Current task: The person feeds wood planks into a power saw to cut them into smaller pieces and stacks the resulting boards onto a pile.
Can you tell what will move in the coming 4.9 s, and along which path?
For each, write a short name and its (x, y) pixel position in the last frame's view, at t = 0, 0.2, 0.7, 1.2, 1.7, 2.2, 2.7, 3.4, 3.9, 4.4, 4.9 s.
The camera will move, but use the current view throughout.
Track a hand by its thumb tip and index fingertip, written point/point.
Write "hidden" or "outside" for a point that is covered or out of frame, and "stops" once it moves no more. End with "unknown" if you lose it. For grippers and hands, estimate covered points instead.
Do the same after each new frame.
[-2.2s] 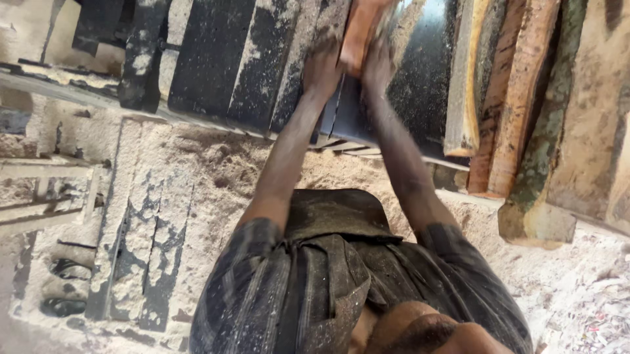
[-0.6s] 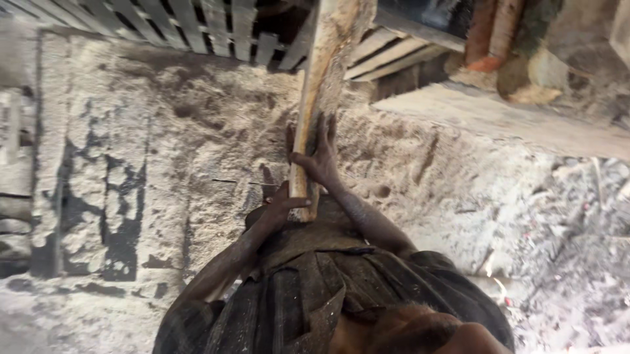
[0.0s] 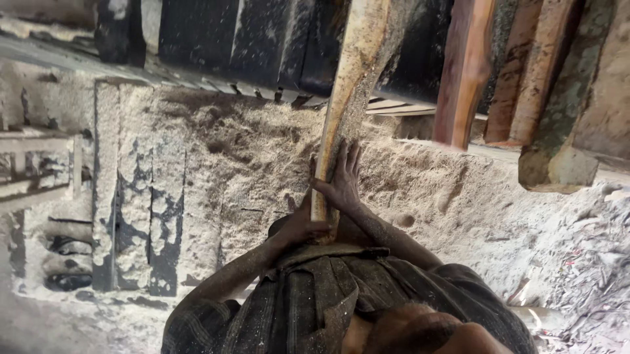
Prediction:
reddish-orange wood plank: (463, 74) (463, 74) (463, 74) (463, 74) (463, 74) (463, 74) (428, 64) (374, 144) (379, 136) (374, 144) (411, 151)
narrow pale plank with bark edge: (348, 103) (342, 91) (337, 57) (338, 45) (342, 38) (340, 15) (465, 103) stops
left hand: (334, 229)/(319, 188) (331, 211)/(305, 160) (331, 135)/(309, 88) (339, 105)/(317, 60) (323, 124)/(312, 90) (325, 42)/(323, 25) (369, 108)/(348, 78) (354, 230)/(342, 199) (355, 226)/(345, 196) (344, 226)/(334, 192) (365, 216)/(342, 171)
right hand: (312, 180)/(351, 141) (305, 165)/(341, 129) (313, 88)/(342, 61) (323, 55)/(346, 28) (327, 122)/(340, 98) (386, 4)/(382, 5) (407, 68)/(430, 53) (341, 182)/(380, 143) (342, 173)/(380, 138) (369, 154)/(411, 133) (356, 190)/(385, 156)

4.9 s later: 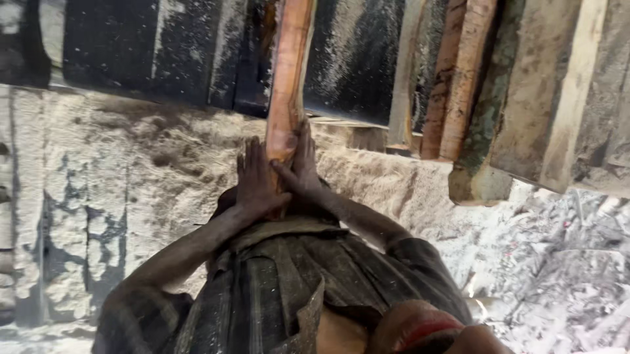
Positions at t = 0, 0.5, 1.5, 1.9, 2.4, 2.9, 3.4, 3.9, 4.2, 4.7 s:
reddish-orange wood plank: (287, 98) (280, 122) outside outside outside (342, 14) (418, 47) (418, 47) (418, 47) (393, 55)
narrow pale plank with bark edge: (408, 74) (408, 74) (408, 74) (384, 39) (345, 79) (302, 114) (295, 102) (288, 63) (291, 36) (281, 43)
left hand: (292, 195)/(260, 146) (294, 181)/(257, 128) (254, 138)/(234, 86) (276, 56)/outside (328, 171)/(325, 150) (286, 234)/(280, 208) (289, 235)/(263, 191) (278, 161)/(257, 121) (287, 106)/(270, 58) (274, 111)/(250, 75)
right hand: (275, 165)/(306, 127) (274, 143)/(305, 108) (237, 120)/(260, 85) (359, 47)/(405, 23) (319, 129)/(344, 96) (262, 197)/(296, 152) (259, 211)/(286, 164) (263, 127)/(279, 98) (274, 66)/(291, 43) (379, 53)/(415, 21)

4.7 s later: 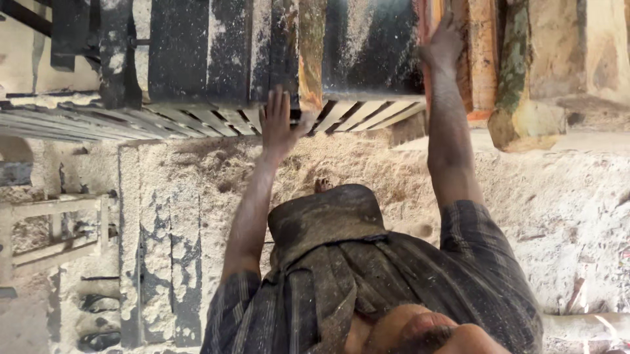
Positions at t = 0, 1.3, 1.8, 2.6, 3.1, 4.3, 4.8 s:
reddish-orange wood plank: (429, 54) (362, 157) (347, 155) (340, 77) (313, 135) (262, 1) outside
wide pale plank with dark knot: (606, 44) (606, 44) (606, 44) (606, 44) (606, 44) (606, 44) (523, 71)
left hand: (311, 122)/(284, 90) (366, 292)/(350, 255) (359, 292)/(343, 258) (323, 238)/(323, 216) (318, 240)/(316, 219) (284, 35)/outside (304, 110)/(267, 78)
right hand: (417, 43)/(456, 2) (338, 242)/(375, 196) (329, 242)/(361, 192) (300, 192)/(330, 145) (298, 206)/(324, 162) (283, 32)/outside unknown

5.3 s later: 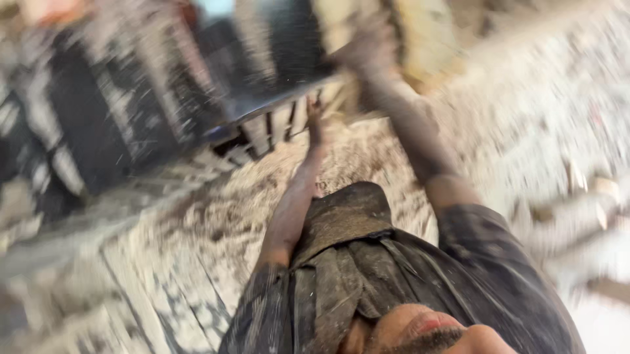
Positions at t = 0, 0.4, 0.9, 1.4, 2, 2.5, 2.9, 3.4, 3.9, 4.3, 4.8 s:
wide pale plank with dark knot: (361, 27) (306, 53) (270, 110) (351, 100) (341, 82) (340, 66) (335, 49) (317, 13) outside outside outside
left hand: (333, 98)/(309, 81) (305, 163)/(308, 151) (336, 202)/(332, 188) (338, 202)/(328, 171) (368, 177)/(334, 150) (382, 159)/(345, 140) (370, 141)/(334, 119) (346, 100)/(316, 90) (321, 66)/(296, 54) (325, 71)/(301, 56) (337, 104)/(317, 89)

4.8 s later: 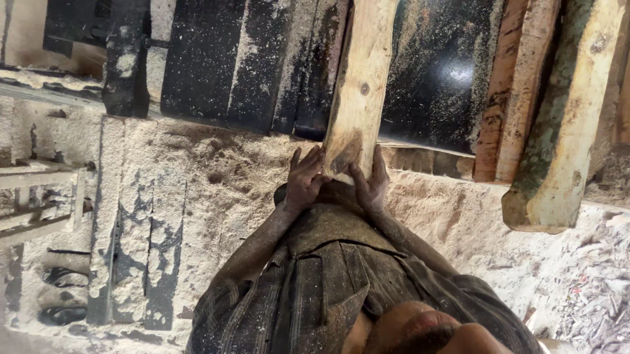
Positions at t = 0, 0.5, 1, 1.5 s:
wide pale plank with dark knot: (364, 77) (365, 57) (363, 44) (353, 28)
left hand: (330, 175)/(324, 152) (334, 150)/(327, 127) (334, 113)/(328, 90) (328, 58)/(323, 53)
right hand: (353, 163)/(376, 142) (360, 134)/(382, 118) (367, 95)/(384, 82) (363, 41)/(381, 24)

